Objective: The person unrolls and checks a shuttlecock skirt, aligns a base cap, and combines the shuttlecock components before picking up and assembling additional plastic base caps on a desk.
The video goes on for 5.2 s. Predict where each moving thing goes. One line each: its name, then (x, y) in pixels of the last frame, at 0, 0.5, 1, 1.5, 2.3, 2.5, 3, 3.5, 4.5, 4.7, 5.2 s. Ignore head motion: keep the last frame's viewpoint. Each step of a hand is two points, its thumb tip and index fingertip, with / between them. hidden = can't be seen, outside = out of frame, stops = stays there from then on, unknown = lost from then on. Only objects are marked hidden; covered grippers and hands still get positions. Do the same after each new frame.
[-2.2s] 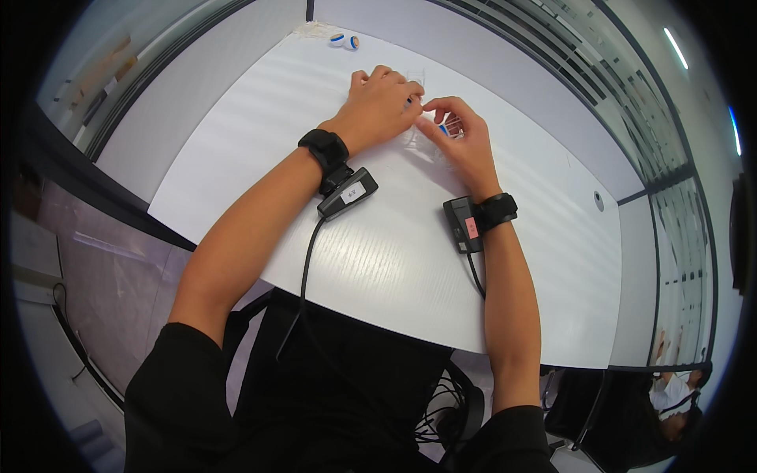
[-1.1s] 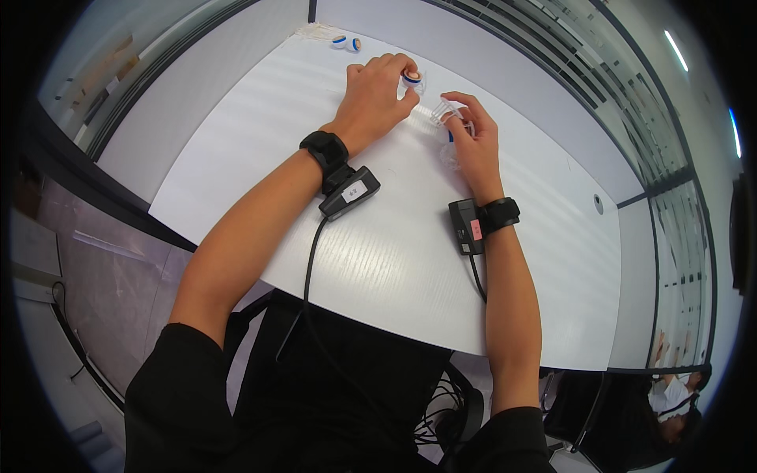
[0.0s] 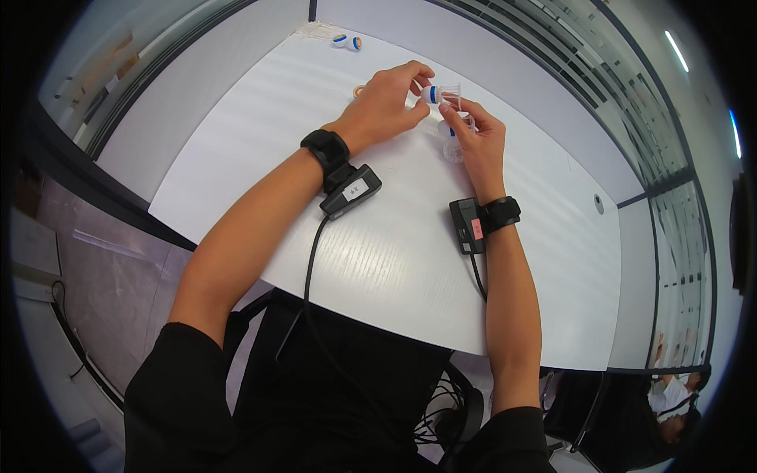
clear plastic shuttlecock skirt: (450, 96) (456, 94) (441, 90) (439, 95) (454, 95) (440, 96) (430, 91) (426, 87) (426, 76) (426, 77) (423, 113)
clear shuttlecock skirt with blue-banded cap: (457, 128) (459, 128) (457, 128) (456, 128) (461, 125) (461, 124) (457, 112) (452, 107) (456, 103) (460, 106) (454, 106)
right hand: (444, 109)/(444, 98) (444, 110)/(443, 101) (439, 113)/(441, 97) (435, 116)/(436, 101) (455, 104)/(451, 97) (456, 102)/(457, 99) (453, 107)/(463, 108) (450, 111)/(460, 109) (458, 101)/(466, 94) (453, 110)/(461, 99) (447, 110)/(457, 100)

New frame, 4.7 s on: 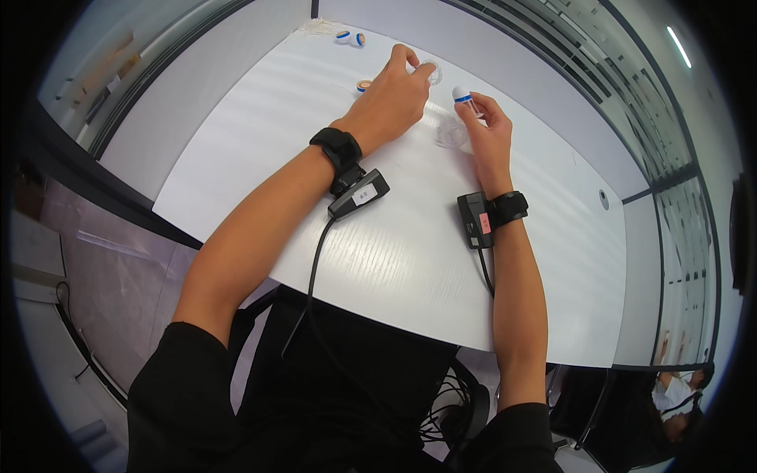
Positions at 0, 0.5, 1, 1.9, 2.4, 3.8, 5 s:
clear plastic shuttlecock skirt: (431, 72) (428, 109) (419, 101) (419, 101) hidden hidden hidden
clear shuttlecock skirt with blue-banded cap: (465, 102) (459, 102) (446, 104) (439, 110) stops
white base cap with blue band: hidden hidden hidden (399, 76) (434, 78) (443, 92) (441, 95)
clear plastic shuttlecock skirt: hidden hidden hidden hidden (454, 115) (462, 98) (459, 99)
clear plastic shuttlecock skirt: (452, 134) (452, 134) (452, 134) (445, 125) (459, 119) (472, 103) (468, 104)
left hand: (430, 87)/(432, 70) (430, 106)/(438, 84) (430, 88)/(432, 69) (394, 87)/(381, 73) (438, 87)/(434, 66) (441, 100)/(441, 78) (442, 103)/(440, 94)
right hand: (457, 105)/(465, 95) (452, 106)/(461, 96) (455, 103)/(463, 95) (427, 128)/(441, 128) (441, 111)/(442, 111) (456, 110)/(463, 91) (457, 107)/(462, 100)

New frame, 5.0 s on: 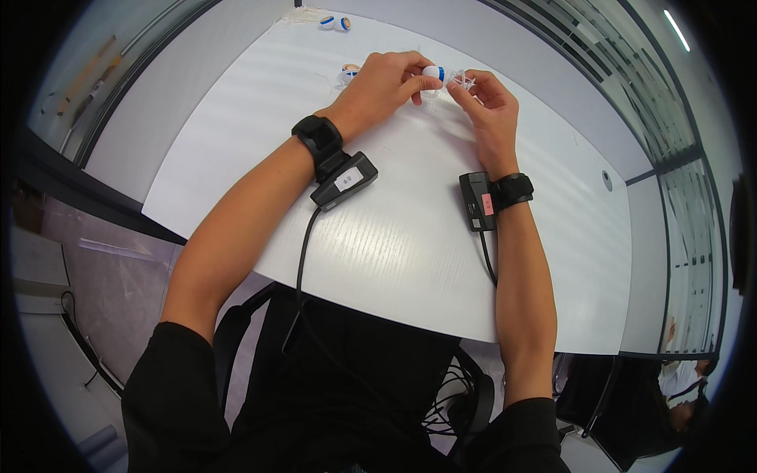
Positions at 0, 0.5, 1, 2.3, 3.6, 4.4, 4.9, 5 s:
white base cap with blue band: (434, 74) (436, 69) (427, 47) (402, 61) hidden hidden hidden hidden
clear plastic shuttlecock skirt: (453, 78) (455, 78) (441, 64) (397, 75) hidden hidden hidden hidden
white base cap with blue band: (349, 73) (349, 73) (349, 73) hidden (416, 58) (431, 77) stops
left hand: (435, 82)/(433, 73) (444, 83)/(443, 65) (437, 63)/(428, 37) (379, 44)/(359, 37) (428, 77)/(423, 54) (433, 89)/(442, 69) stops
right hand: (451, 86)/(456, 79) (451, 87)/(458, 80) (457, 80)/(459, 75) (467, 77)/(461, 76) (447, 85)/(448, 73) (444, 87)/(442, 75) unknown

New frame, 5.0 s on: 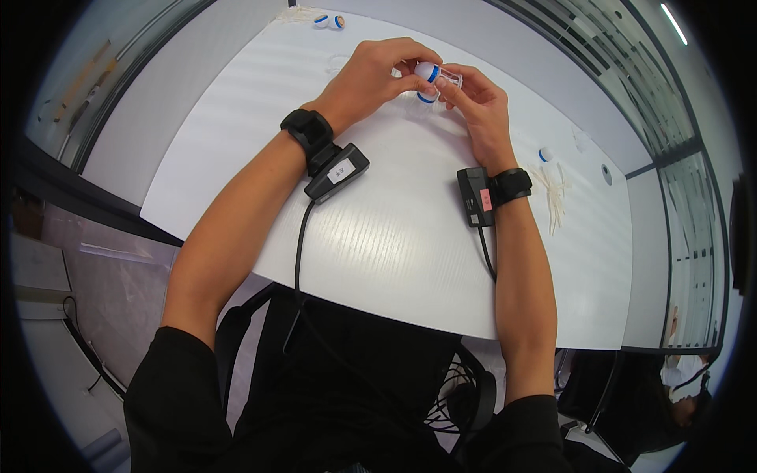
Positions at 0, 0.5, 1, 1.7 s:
clear plastic shuttlecock skirt: (450, 80) (451, 80) (448, 75) (448, 101)
white base cap with blue band: (428, 72) (430, 72) (426, 70) (431, 96)
left hand: (431, 85)/(437, 63) (432, 89)/(444, 69) (439, 86)/(445, 66) (436, 112)/(447, 99)

